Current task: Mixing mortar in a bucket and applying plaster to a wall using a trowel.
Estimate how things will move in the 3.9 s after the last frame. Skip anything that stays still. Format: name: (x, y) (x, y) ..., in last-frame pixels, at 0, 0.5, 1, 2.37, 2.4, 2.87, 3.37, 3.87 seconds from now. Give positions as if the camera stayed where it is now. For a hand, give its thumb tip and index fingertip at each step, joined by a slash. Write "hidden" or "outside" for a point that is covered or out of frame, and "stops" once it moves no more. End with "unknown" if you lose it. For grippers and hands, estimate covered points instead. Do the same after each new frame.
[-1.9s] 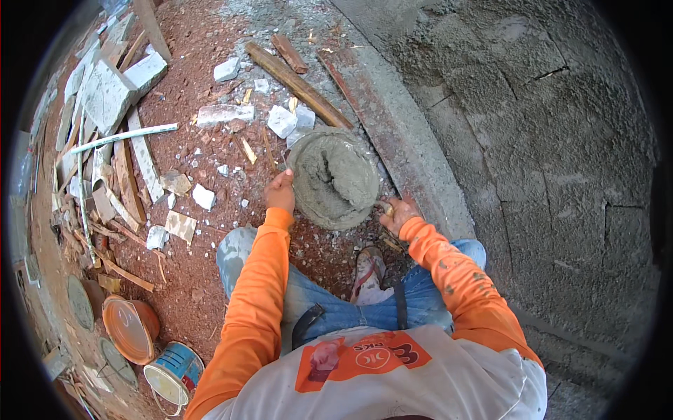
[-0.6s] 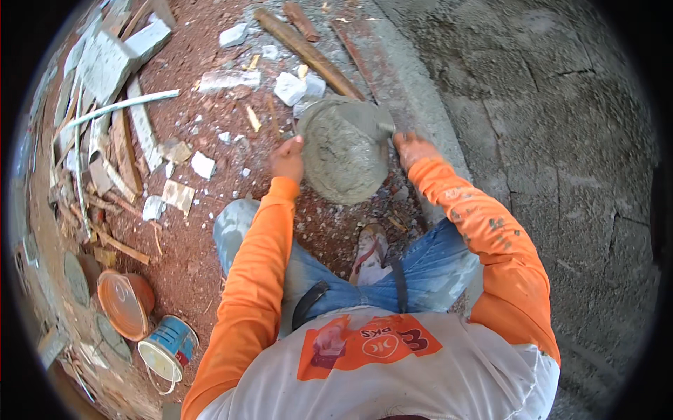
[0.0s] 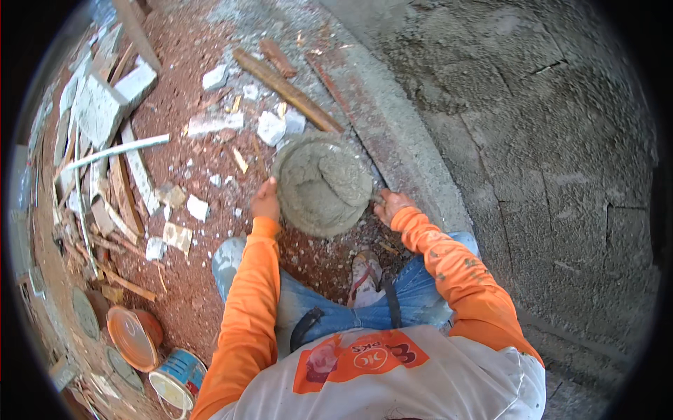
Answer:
wooden-handled trowel: (363, 193) (408, 127) (371, 169) (344, 166) (345, 163) (351, 157) (348, 157) (349, 162)
clear plastic cup: hidden hidden hidden (129, 345) (129, 345) (142, 339) (104, 325) (226, 214)
left hand: (275, 178)/(275, 177) (273, 180)/(275, 183) (276, 178)/(276, 178) (194, 301)/(180, 293) (180, 306)/(168, 300) (148, 332)/(147, 331) (113, 334)/(110, 330) (215, 224)/(215, 220)
right hand: (379, 207)/(384, 198) (435, 146)/(428, 148) (390, 186)/(389, 177) (365, 187)/(365, 173) (368, 188)/(367, 175) (378, 190)/(381, 174) (365, 194)/(375, 173) (360, 195)/(368, 175)

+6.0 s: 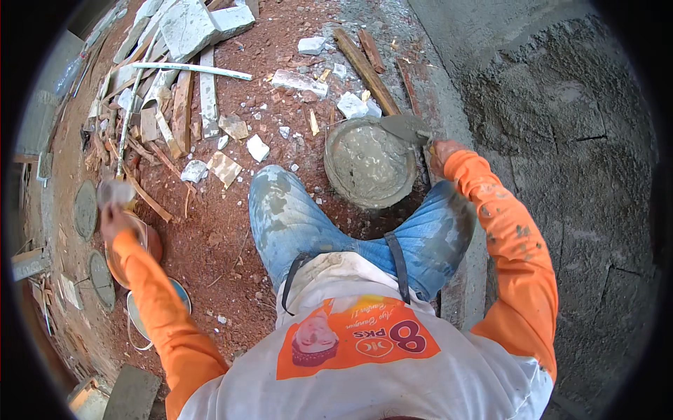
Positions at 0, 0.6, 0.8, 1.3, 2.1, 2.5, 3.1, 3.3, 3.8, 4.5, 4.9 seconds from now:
wooden-handled trowel: (416, 134) (399, 159) (411, 141) (410, 157) (387, 186) (376, 199) (413, 149) (409, 157) (405, 197) (372, 188) (386, 191)
clear plastic cup: (116, 193) (132, 238) (129, 245) (129, 245) hidden hidden hidden hidden hidden hidden hidden
left hand: (116, 203)/(115, 201) (135, 241)/(123, 240) (177, 210)/(166, 202) (309, 156)/(316, 162) (307, 152)/(323, 159) (310, 150)/(326, 158) (313, 146)/(327, 157) (320, 140)/(329, 157) (322, 143)/(330, 158) (317, 147)/(327, 161) (316, 142)/(326, 158)
right hand: (434, 162)/(435, 154) (413, 178)/(412, 170) (431, 166)/(431, 159) (430, 190)/(431, 176) (395, 207)/(395, 200) (377, 204)/(373, 206) (427, 173)/(427, 164) (419, 160)/(420, 156) (411, 212)/(409, 205) (384, 193)/(374, 197) (407, 198)/(393, 204)

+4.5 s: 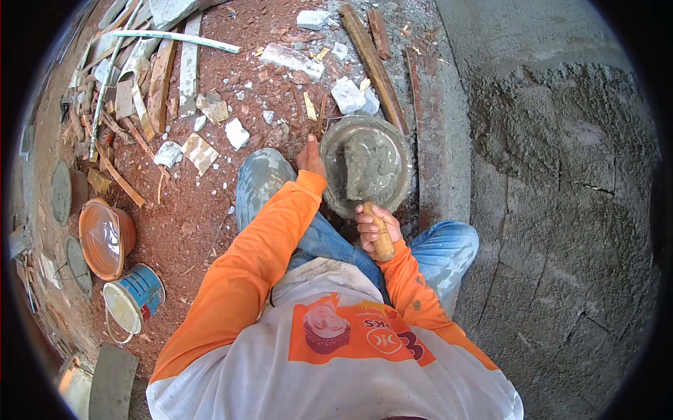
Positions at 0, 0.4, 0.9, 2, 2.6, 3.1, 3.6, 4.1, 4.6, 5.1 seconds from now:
wooden-handled trowel: (363, 199) (378, 208) (387, 174) (412, 148) (402, 196) (361, 200) (387, 206) (400, 171) (393, 181) (374, 173)
left hand: (309, 138)/(318, 153) (309, 134)/(317, 152) (310, 134)/(319, 149) (328, 136)/(329, 152) (315, 139)/(322, 154) (309, 140)/(327, 145) (304, 138)/(321, 144) (305, 137)/(319, 146) (323, 140)/(326, 151) (318, 139)/(323, 145)
right hand: (375, 207)/(364, 209) (399, 220)/(384, 223) (403, 183)/(407, 177) (427, 150)/(431, 151) (409, 216)/(407, 212) (365, 212)/(358, 213) (411, 221)/(391, 215) (409, 189)/(408, 174) (399, 190)/(400, 178) (377, 202)/(375, 193)

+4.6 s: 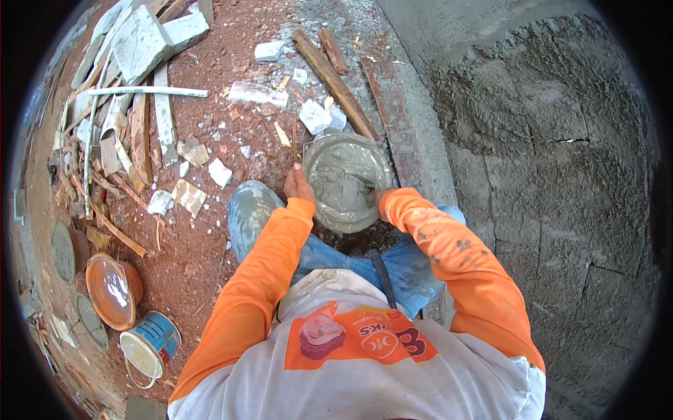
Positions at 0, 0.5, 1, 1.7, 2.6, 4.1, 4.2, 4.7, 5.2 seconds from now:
wooden-handled trowel: (369, 187) (349, 183) (374, 208) (391, 201) (390, 191) (351, 214) (368, 202) (375, 207) (376, 207)
left hand: (294, 164)/(301, 174) (290, 164)/(297, 169) (289, 162)/(297, 167) (293, 157)/(298, 169) (291, 160)/(301, 172) (288, 163)/(298, 173) (293, 160)/(303, 167) (313, 161)/(319, 170) (295, 159)/(307, 165)
right hand: (377, 193)/(376, 182) (359, 210)/(355, 202) (383, 225)/(379, 213) (393, 215)/(395, 203) (390, 214)/(394, 202) (349, 227)/(353, 222) (365, 214)/(368, 215) (372, 218)/(380, 210) (381, 218)/(386, 210)

